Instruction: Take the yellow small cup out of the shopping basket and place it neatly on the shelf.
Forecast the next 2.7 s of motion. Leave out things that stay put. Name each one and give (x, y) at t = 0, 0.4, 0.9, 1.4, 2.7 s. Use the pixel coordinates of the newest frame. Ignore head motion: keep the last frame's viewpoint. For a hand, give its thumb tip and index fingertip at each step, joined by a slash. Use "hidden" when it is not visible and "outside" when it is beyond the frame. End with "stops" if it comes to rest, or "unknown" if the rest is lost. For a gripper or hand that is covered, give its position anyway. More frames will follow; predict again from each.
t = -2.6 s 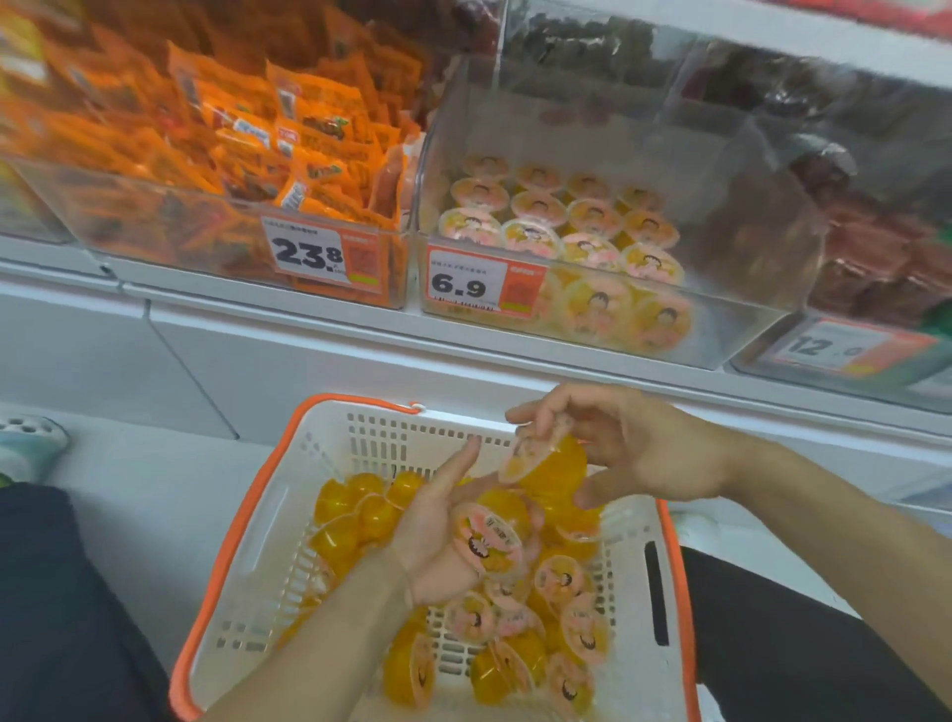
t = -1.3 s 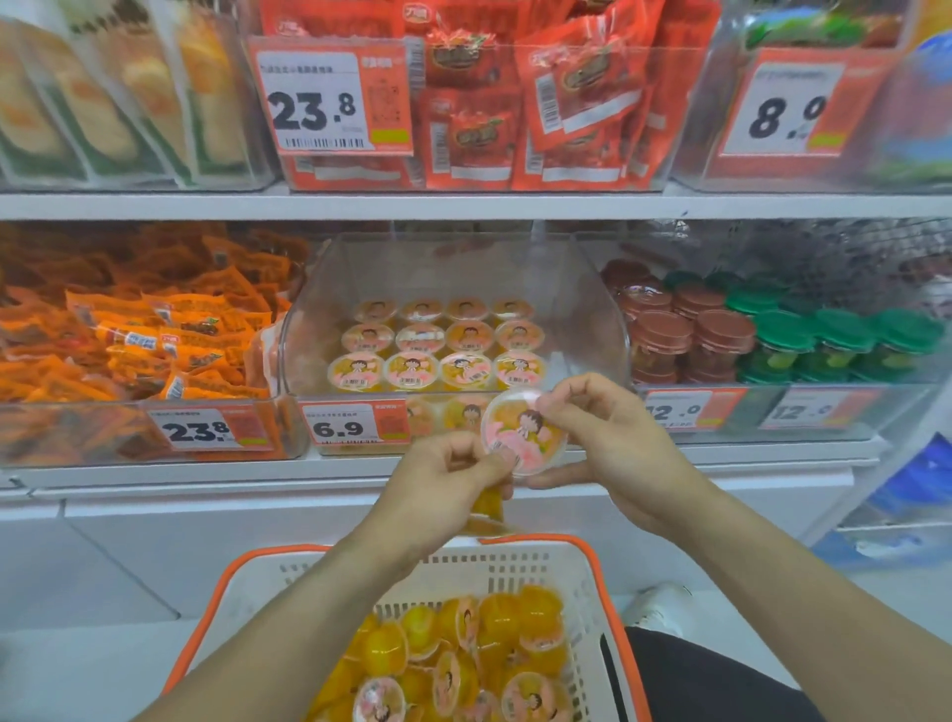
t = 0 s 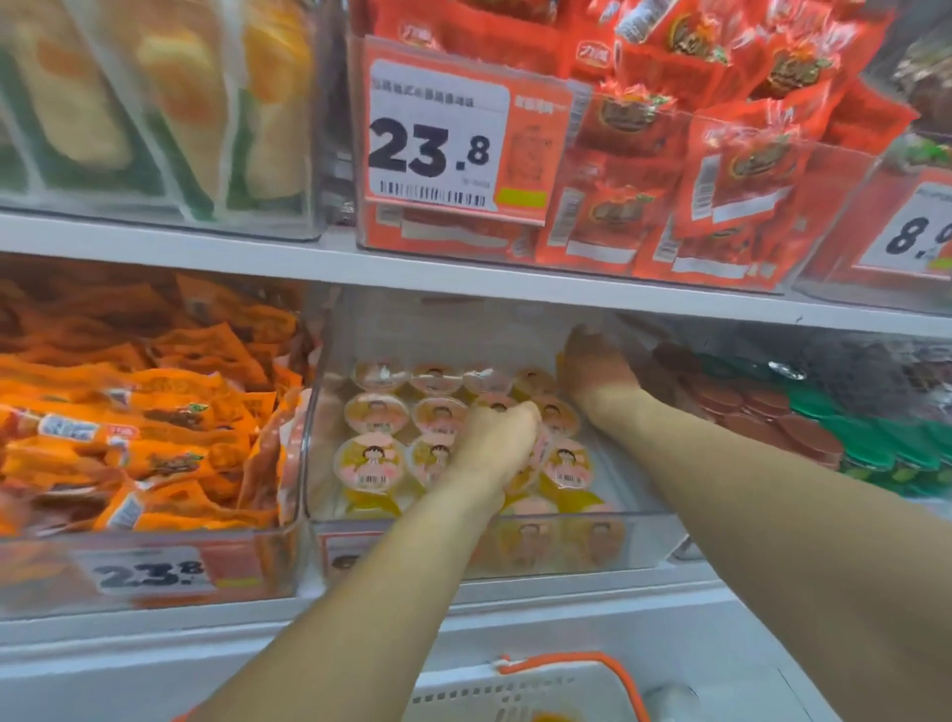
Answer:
yellow jelly cup: (567, 365) (563, 370) (566, 378) hidden (569, 386)
yellow jelly cup: (528, 459) (540, 449) (533, 440) (543, 435) (587, 408)
left hand: (529, 419)/(532, 433) (538, 411)/(543, 421) (519, 414)/(531, 416) (537, 374)/(548, 407) (585, 482)/(568, 453)
right hand: (575, 353)/(586, 329) (562, 361)/(576, 346) (577, 373)/(575, 355) (548, 433)/(545, 414) (586, 403)/(600, 395)

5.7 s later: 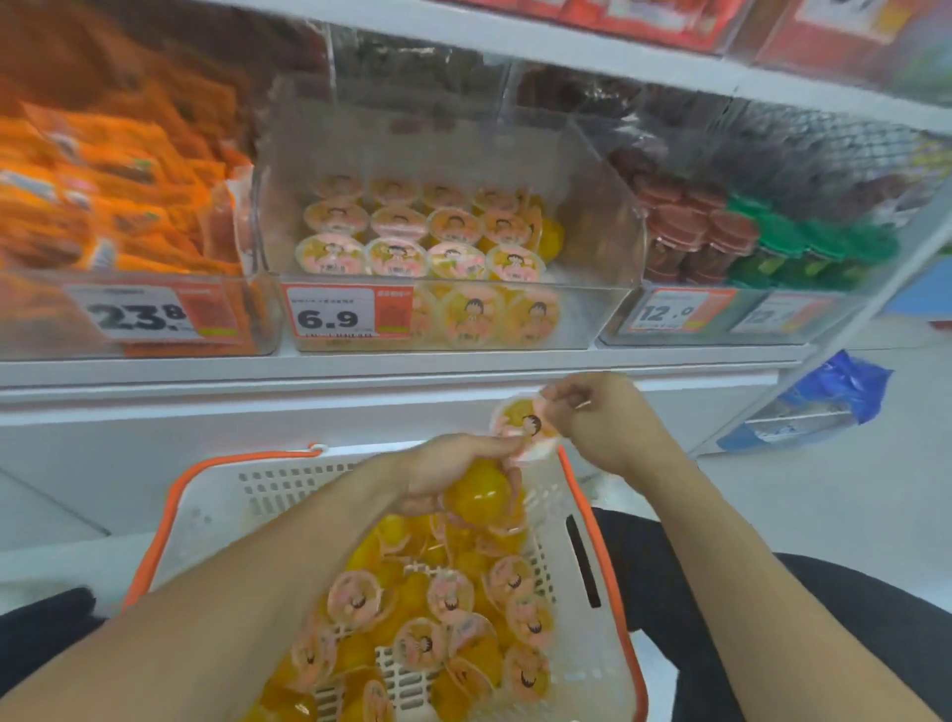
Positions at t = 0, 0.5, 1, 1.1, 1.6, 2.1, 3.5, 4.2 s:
yellow jelly cup: (524, 426) (578, 232) (553, 239) (552, 244) (556, 272) (554, 272) (555, 262) (555, 262)
yellow jelly cup: (480, 491) (498, 299) (457, 249) (460, 248) (459, 253) (469, 235) (563, 270) hidden
left hand: (523, 446)/(518, 491) (551, 240)/(551, 286) (466, 186)/(443, 211) (473, 198)/(446, 223) (473, 200)/(446, 224) (496, 184)/(490, 208) (507, 279)/(526, 287) (507, 276)/(526, 288)
right hand: (546, 402)/(538, 405) (610, 196)/(611, 202) (557, 214)/(565, 218) (561, 222)/(562, 227) (558, 246)/(563, 246) (563, 196)/(559, 210) (573, 260)/(605, 249) (582, 251)/(591, 234)

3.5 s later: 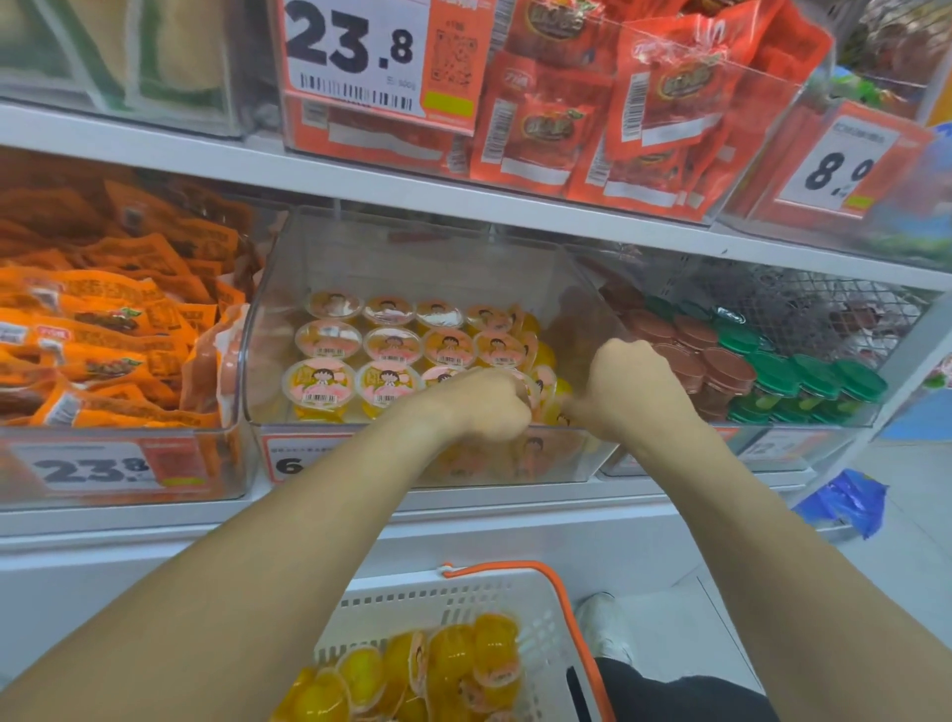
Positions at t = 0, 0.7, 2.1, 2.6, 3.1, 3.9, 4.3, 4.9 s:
yellow jelly cup: (561, 405) hidden (579, 441) stops
yellow jelly cup: hidden hidden hidden hidden (432, 698) (382, 457) (357, 317) (331, 278)
yellow jelly cup: hidden hidden hidden hidden outside (337, 570) (304, 511) (352, 473)
left hand: (503, 413)/(522, 418) (504, 411)/(523, 421) outside unknown
right hand: (570, 395)/(604, 391) (579, 385)/(587, 367) outside unknown

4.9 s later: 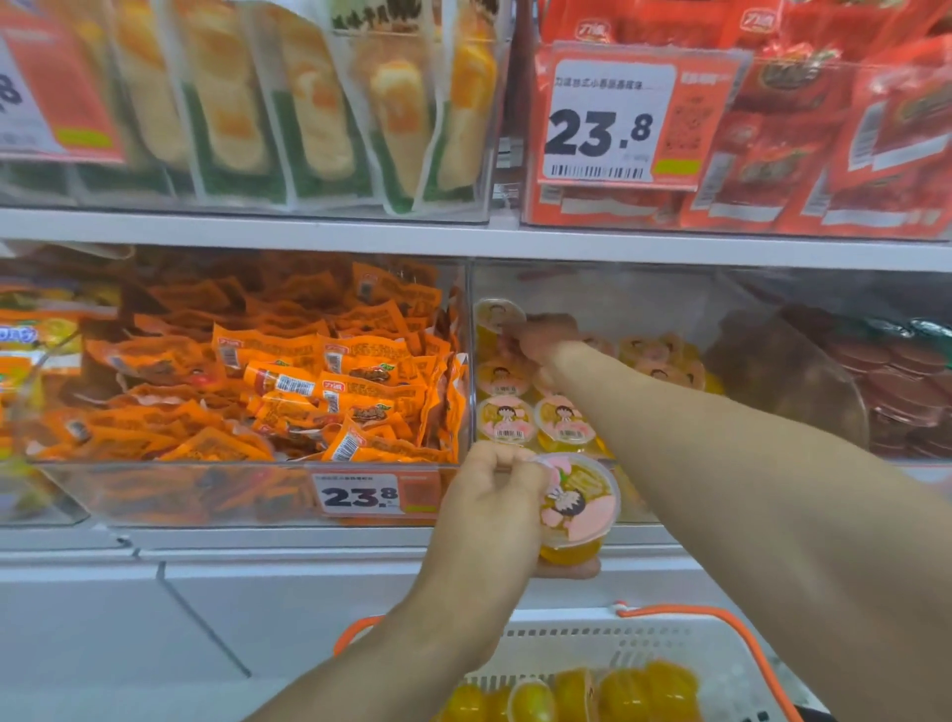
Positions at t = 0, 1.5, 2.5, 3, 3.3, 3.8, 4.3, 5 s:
yellow jelly cup: (570, 506) (510, 357) (500, 352) stops
yellow jelly cup: hidden hidden hidden hidden hidden outside outside (561, 600)
left hand: (539, 470)/(545, 476) (554, 472)/(552, 474) (569, 483)/(571, 490) (496, 713)/(477, 700) unknown
right hand: (506, 333)/(503, 339) (536, 369)/(525, 370) (562, 329)/(559, 336) outside unknown

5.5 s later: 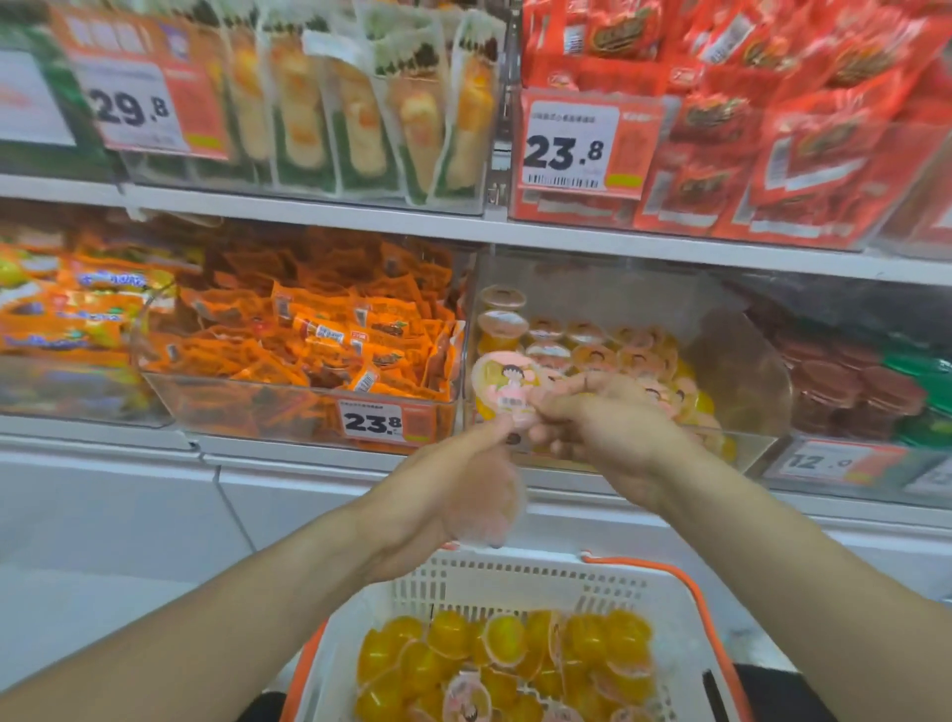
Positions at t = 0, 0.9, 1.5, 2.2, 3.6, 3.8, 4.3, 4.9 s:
yellow jelly cup: (507, 387) (500, 361) stops
yellow jelly cup: (485, 503) (528, 421) (544, 393) (547, 316) stops
left hand: (519, 430)/(532, 457) (517, 392)/(545, 406) (537, 358)/(563, 382) (533, 412)/(536, 393) (469, 650)/(453, 651) (455, 665)/(429, 649) (453, 651)/(451, 604) (456, 606)/(473, 612)
right hand: (525, 396)/(537, 394) (521, 335)/(535, 371) (555, 397)/(569, 379) (564, 303)/(576, 305) (551, 653)/(561, 649) (541, 665)/(548, 652) (521, 657)/(502, 601) (511, 607)/(498, 626)

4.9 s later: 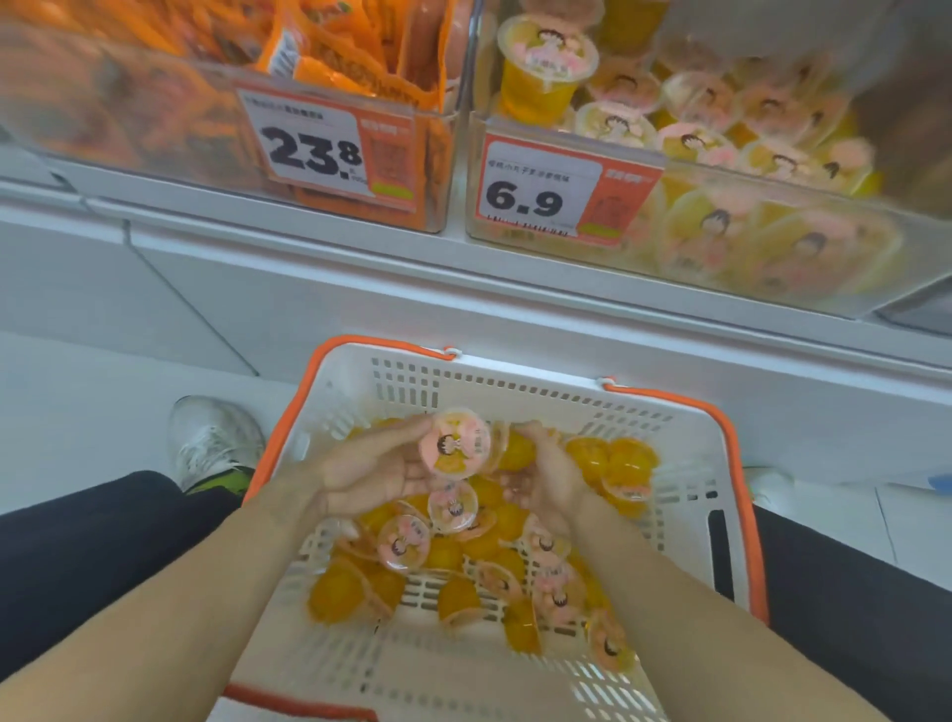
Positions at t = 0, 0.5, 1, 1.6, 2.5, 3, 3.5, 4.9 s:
yellow jelly cup: (513, 448) (712, 339) (766, 211) (711, 110) (643, 37) (656, 10) stops
yellow jelly cup: (454, 444) (535, 396) (636, 282) (593, 215) (581, 135) (608, 84) (632, 51) (645, 91)
left hand: (442, 426)/(465, 431) (632, 319)/(612, 368) (733, 183)/(679, 219) (628, 96)/(631, 109) (620, 80)/(590, 119) (582, 63)/(600, 89) outside/(622, 26) (459, 412)/(452, 408)
right hand: (510, 427)/(493, 442) (695, 288)/(692, 368) (795, 117)/(691, 247) (749, 143)/(759, 111) (650, 52)/(649, 58) outside (711, 27)/(672, 26) (536, 392)/(534, 384)

